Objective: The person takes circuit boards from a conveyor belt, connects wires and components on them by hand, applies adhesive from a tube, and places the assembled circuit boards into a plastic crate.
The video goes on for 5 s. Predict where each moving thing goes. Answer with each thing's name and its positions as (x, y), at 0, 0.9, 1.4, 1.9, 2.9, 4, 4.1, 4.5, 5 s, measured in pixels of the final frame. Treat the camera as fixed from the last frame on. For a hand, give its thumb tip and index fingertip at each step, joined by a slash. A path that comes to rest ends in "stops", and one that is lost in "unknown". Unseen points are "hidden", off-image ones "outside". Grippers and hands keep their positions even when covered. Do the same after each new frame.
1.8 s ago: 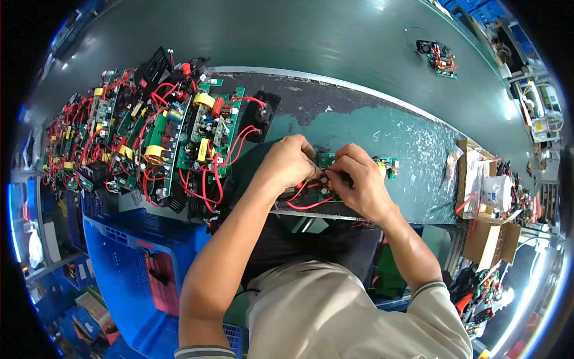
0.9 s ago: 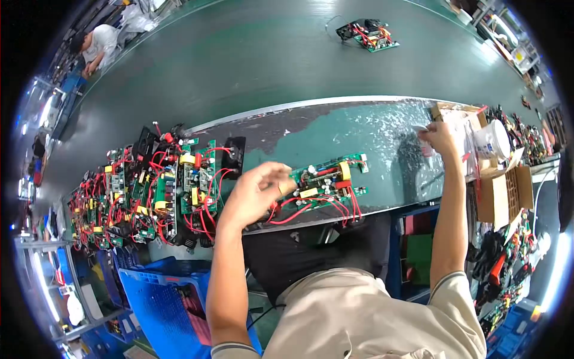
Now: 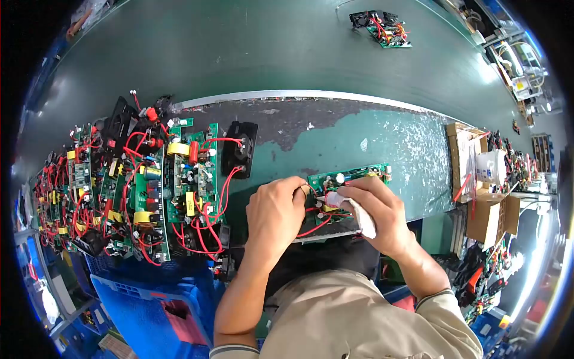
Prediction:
green circuit board with red wires: (341, 193) (329, 192) (384, 202) (380, 216) (159, 342) (185, 283) (184, 284) (181, 282) (179, 284)
white adhesive tube: (353, 210) (343, 216) (407, 189) (438, 132) (436, 145) stops
left hand: (303, 188)/(302, 186) (301, 191)/(301, 187) (331, 212)/(323, 162) (346, 231)/(380, 182) (184, 346)/(147, 335) (201, 289)/(176, 276) (199, 289)/(175, 276) (196, 288)/(170, 276) (182, 292)/(169, 280)
right hand: (351, 211)/(341, 190) (339, 218)/(331, 196) (412, 193)/(410, 171) (443, 134)/(452, 123) (399, 141)/(401, 129) (403, 137)/(404, 126) (403, 137)/(404, 126) (400, 140)/(403, 128) (397, 142)/(400, 131)

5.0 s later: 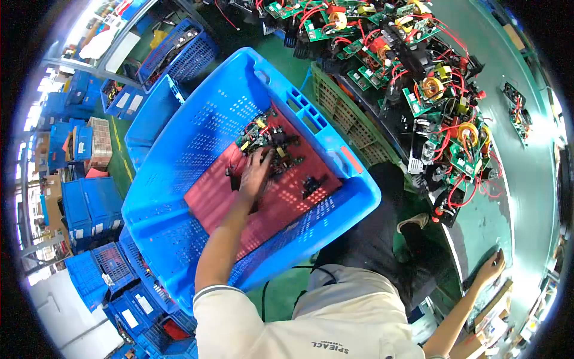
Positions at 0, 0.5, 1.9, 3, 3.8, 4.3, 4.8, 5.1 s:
green circuit board with red wires: (273, 162) (271, 161) (434, 201) hidden hidden hidden hidden hidden
green circuit board with red wires: (518, 116) (518, 116) (518, 116) (500, 106) (498, 277) (500, 274) (491, 271) (488, 269)
left hand: (264, 169)/(271, 148) (308, 194)/(315, 175) (449, 69)/(461, 31) (506, 123)/(499, 91) (478, 297)/(500, 279) (497, 264)/(503, 259) (492, 274)/(500, 269) (491, 270)/(501, 266)
right hand: (497, 253)/(502, 250) (496, 252)/(501, 249) (492, 255)/(498, 252) (497, 255)/(504, 253) (497, 274)/(501, 266) (487, 293)/(497, 290) (483, 297)/(486, 291) (497, 276)/(498, 268)

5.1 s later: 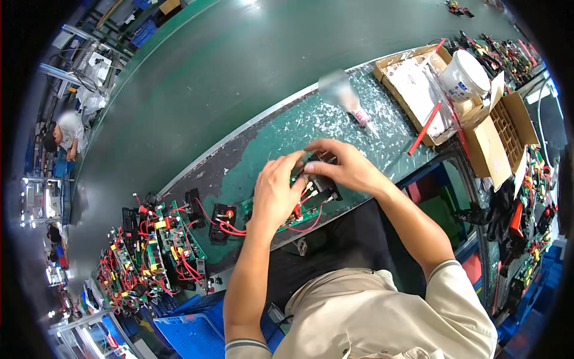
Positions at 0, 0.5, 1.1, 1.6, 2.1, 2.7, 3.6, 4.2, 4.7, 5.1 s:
green circuit board with red wires: (287, 199) (285, 199) (288, 207) (289, 212) (287, 212) (289, 214) (289, 217) (287, 217) (279, 219) (279, 219)
left hand: (302, 178)/(300, 154) (305, 175)/(308, 166) (307, 181)/(307, 171) (300, 188)/(301, 179) (303, 192)/(306, 180) (306, 202)/(306, 193) (315, 196)/(311, 194) (310, 197)/(295, 185) (315, 260)/(308, 255) (325, 279)/(326, 271)
right hand: (310, 167)/(308, 152) (323, 172)/(327, 172) (311, 173)/(319, 180) (319, 200)/(314, 179) (313, 185)/(314, 183) (321, 207)/(312, 183) (319, 205)/(313, 180) (321, 203)/(315, 177) (320, 194)/(311, 168) (238, 211)/(220, 196)

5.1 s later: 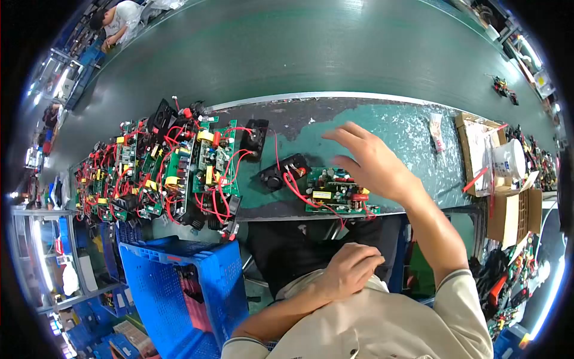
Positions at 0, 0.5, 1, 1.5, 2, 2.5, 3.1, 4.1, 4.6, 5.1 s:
left hand: (370, 265)/(380, 257) (329, 237)/(337, 228) (284, 194)/(275, 171) (303, 207)/(299, 193) (307, 210)/(298, 195) (295, 204)/(307, 187) (276, 188)/(269, 164) (271, 198)/(261, 170) (293, 189)/(283, 147) (302, 192)/(279, 143)
right hand: (337, 161)/(327, 137) (302, 139)/(275, 129) (340, 152)/(342, 146) (317, 193)/(315, 186) (318, 199)/(318, 197) (324, 180)/(325, 173) (315, 189)/(311, 179) (316, 197)/(306, 188) (316, 192)/(310, 188) (316, 192)/(313, 188)

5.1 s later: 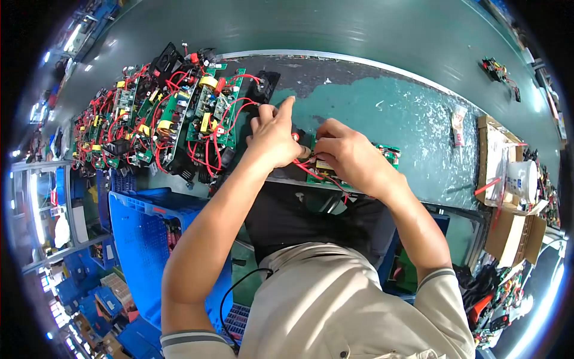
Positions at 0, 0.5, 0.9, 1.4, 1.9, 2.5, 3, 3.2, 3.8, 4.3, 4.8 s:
white adhesive tube: (458, 127) (458, 127) (458, 123) (440, 128) (344, 163) (328, 159) (325, 157) (321, 156) (451, 122) (456, 122) (456, 122)
green circuit board with red wires: (348, 164) (349, 164) (343, 162) (343, 159) (323, 146) (311, 146) (308, 146) (308, 146) (338, 150) (350, 160) (310, 234)
left hand: (304, 156)/(288, 99) (303, 155)/(284, 100) (299, 154)/(291, 101) (298, 147)/(302, 135) (293, 137)/(292, 123) (291, 137)/(289, 124) (290, 134)/(287, 123) (290, 134)/(287, 123) (291, 140)/(288, 120) (332, 187)/(376, 134) (298, 255)/(299, 188)
right hand: (321, 157)/(318, 151) (321, 160)/(312, 152) (455, 111)/(466, 105) (453, 115)/(441, 109) (334, 162)/(324, 134) (319, 157)/(304, 130) (317, 156)/(303, 128) (315, 157)/(302, 129) (447, 120)/(445, 108) (448, 153)/(456, 140) (439, 137)/(438, 119)

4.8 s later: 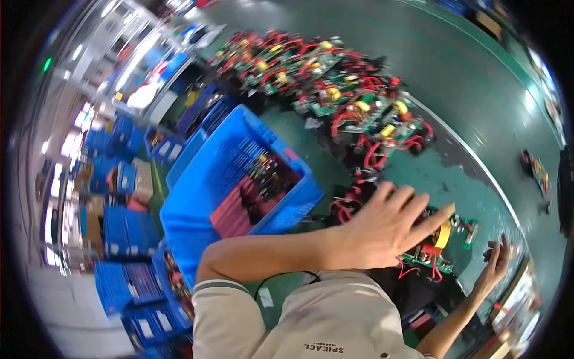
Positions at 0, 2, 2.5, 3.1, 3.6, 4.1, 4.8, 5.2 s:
green circuit board with red wires: (537, 174) (537, 174) (537, 174) (525, 138) (484, 214) (484, 200) (484, 200) (470, 200)
left hand: (399, 253)/(451, 204) (202, 150)/(202, 140) (504, 122)/(520, 105) (506, 138)/(525, 116) (449, 219)/(488, 193) (442, 222)/(465, 204) (477, 249)/(492, 224) (449, 213)/(479, 195)
right hand: (498, 245)/(503, 233) (479, 226)/(484, 220) (478, 228)/(484, 221) (480, 227)/(485, 222) (494, 252)/(496, 244) (481, 234)/(485, 231) (486, 232)/(486, 222) (477, 248)/(478, 246)

